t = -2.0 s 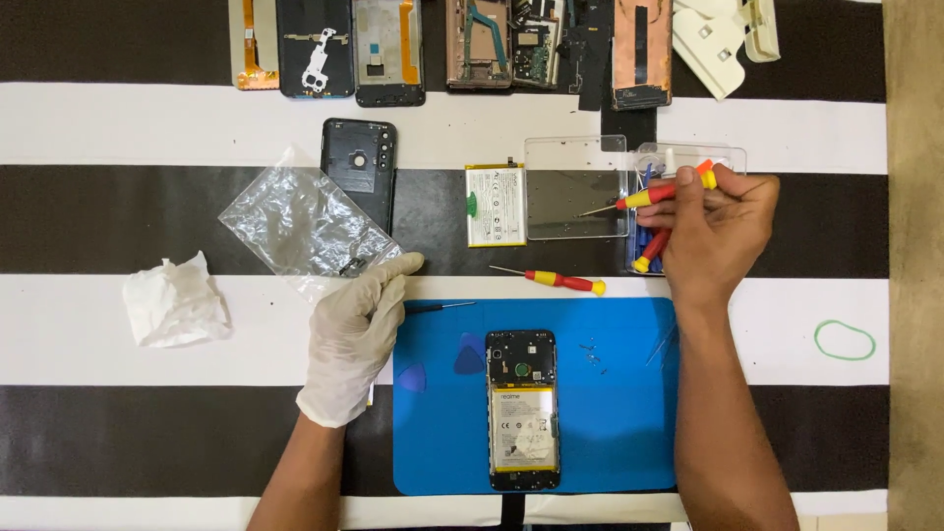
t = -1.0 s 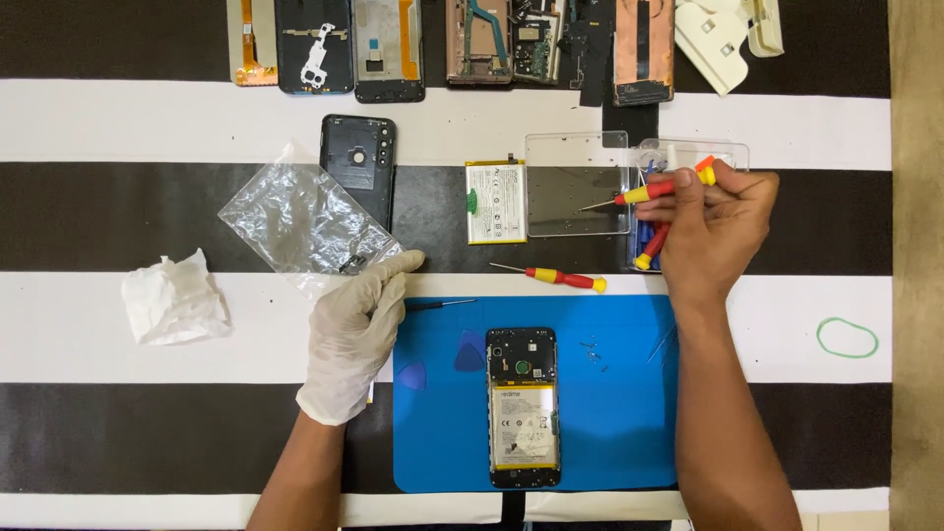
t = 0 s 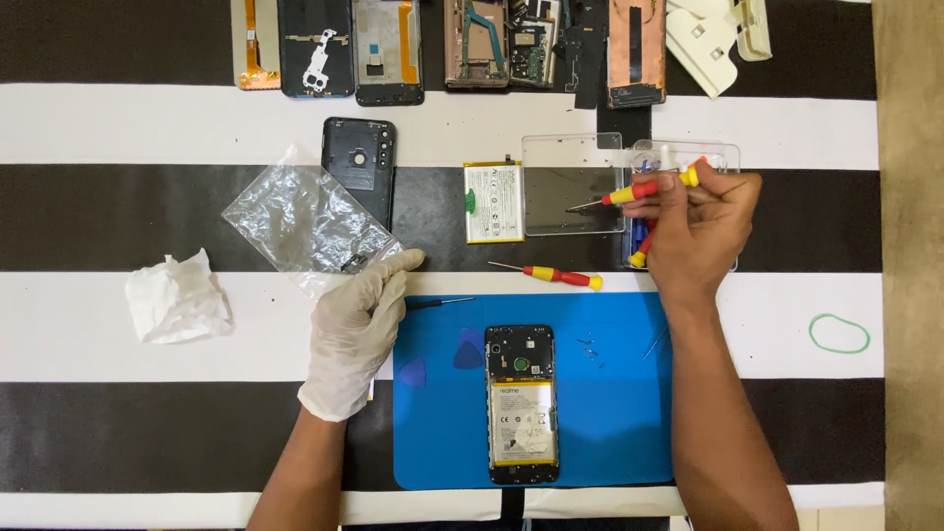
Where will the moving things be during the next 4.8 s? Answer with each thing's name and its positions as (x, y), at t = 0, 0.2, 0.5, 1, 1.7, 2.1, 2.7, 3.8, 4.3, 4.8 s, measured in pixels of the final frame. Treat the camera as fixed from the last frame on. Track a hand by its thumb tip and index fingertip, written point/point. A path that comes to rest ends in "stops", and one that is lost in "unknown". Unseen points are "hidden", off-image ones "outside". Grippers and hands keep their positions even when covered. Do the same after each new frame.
red and yellow screwdriver: (642, 190) (646, 190) (662, 206) (639, 379) (586, 423) (628, 402) (629, 370) (577, 336) (571, 339) (548, 350)
left hand: (401, 278)/(417, 259) (400, 281)/(416, 262) (399, 279)/(415, 259) (415, 298)/(425, 274) (498, 402)/(508, 373) (444, 329)/(454, 301) (441, 316)/(453, 293) (440, 303)/(452, 282) stops
right hand: (673, 172)/(693, 169) (678, 173)/(699, 170) (692, 187)/(726, 197) (636, 386)/(635, 381) (590, 458)/(586, 446) (619, 414)/(660, 392) (614, 386)/(665, 339) (571, 343)/(593, 303) (559, 350)/(575, 325) (536, 358)/(567, 323)

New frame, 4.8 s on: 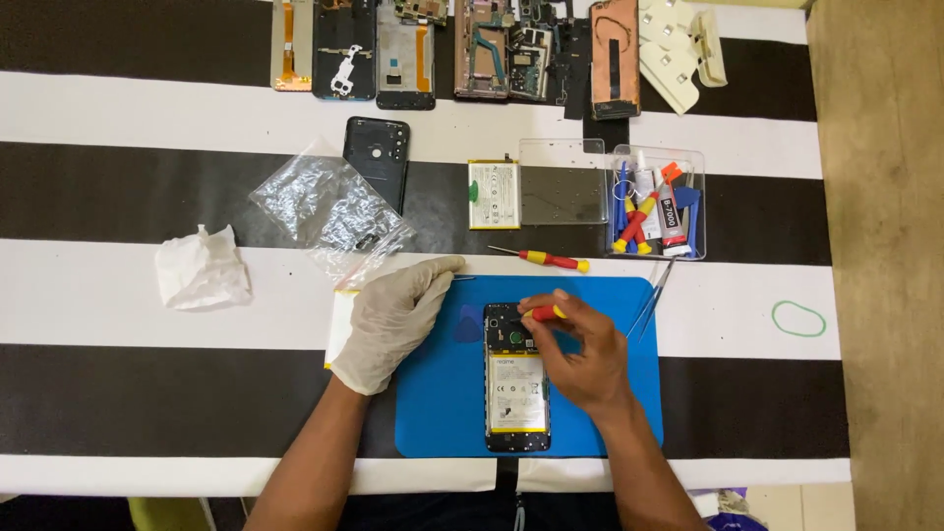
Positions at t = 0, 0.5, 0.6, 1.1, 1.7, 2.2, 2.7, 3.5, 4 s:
red and yellow screwdriver: (543, 313) (534, 309) (533, 308) (542, 305) (571, 298) (566, 301) (638, 334) (659, 299) (638, 293)
right hand: (531, 324)/(560, 285) (528, 321)/(548, 280) (527, 321)/(545, 280) (536, 319)/(565, 276) (561, 308)/(598, 270) (557, 310)/(592, 271) (625, 339)/(683, 307) (645, 305)/(705, 278) (627, 302)/(681, 271)

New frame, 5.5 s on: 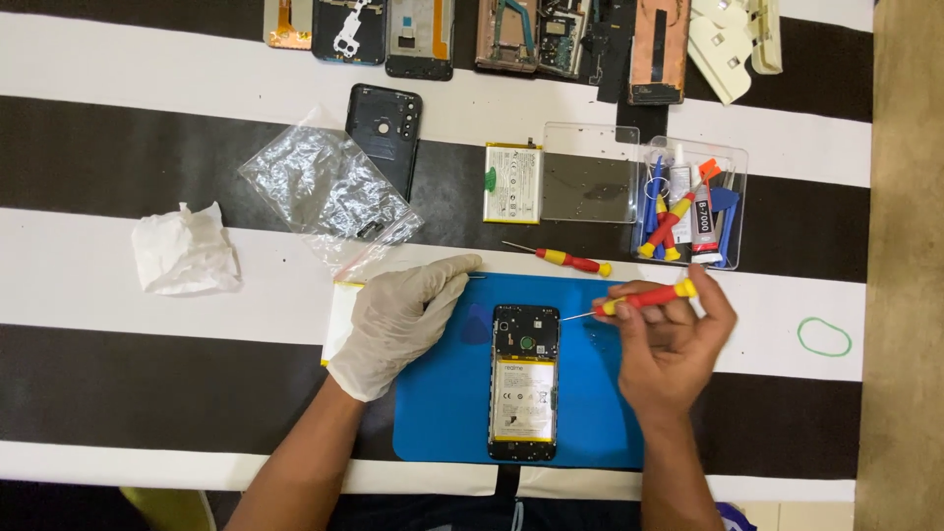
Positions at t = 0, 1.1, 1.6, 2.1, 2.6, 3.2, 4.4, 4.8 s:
red and yellow screwdriver: (639, 301) (591, 281) (592, 280) (585, 293) (566, 318) (545, 317) (544, 320) (544, 310)
right hand: (622, 306)/(696, 266) (579, 291)/(630, 250) (578, 292)/(627, 249) (574, 302)/(628, 260) (555, 327)/(596, 289) (541, 329)/(547, 305) (527, 328)/(543, 312) (533, 317)/(546, 301)

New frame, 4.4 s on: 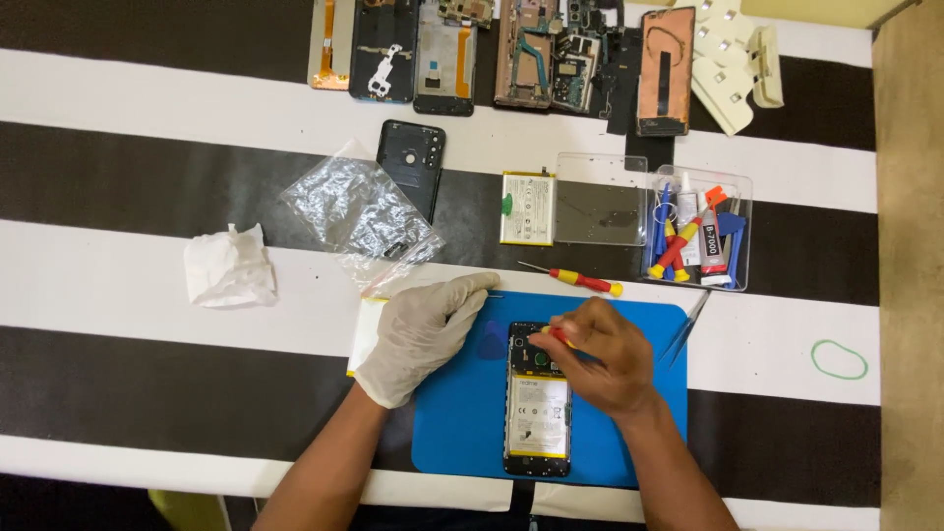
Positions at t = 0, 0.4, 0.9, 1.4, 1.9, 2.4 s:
red and yellow screwdriver: (556, 335) (557, 326) (543, 326) (543, 326) (549, 317) (557, 310)
right hand: (540, 343)/(555, 326) (546, 333)/(558, 317) (540, 344)/(539, 320) (536, 342)/(540, 315) (550, 328)/(551, 314) (551, 331)/(563, 302)

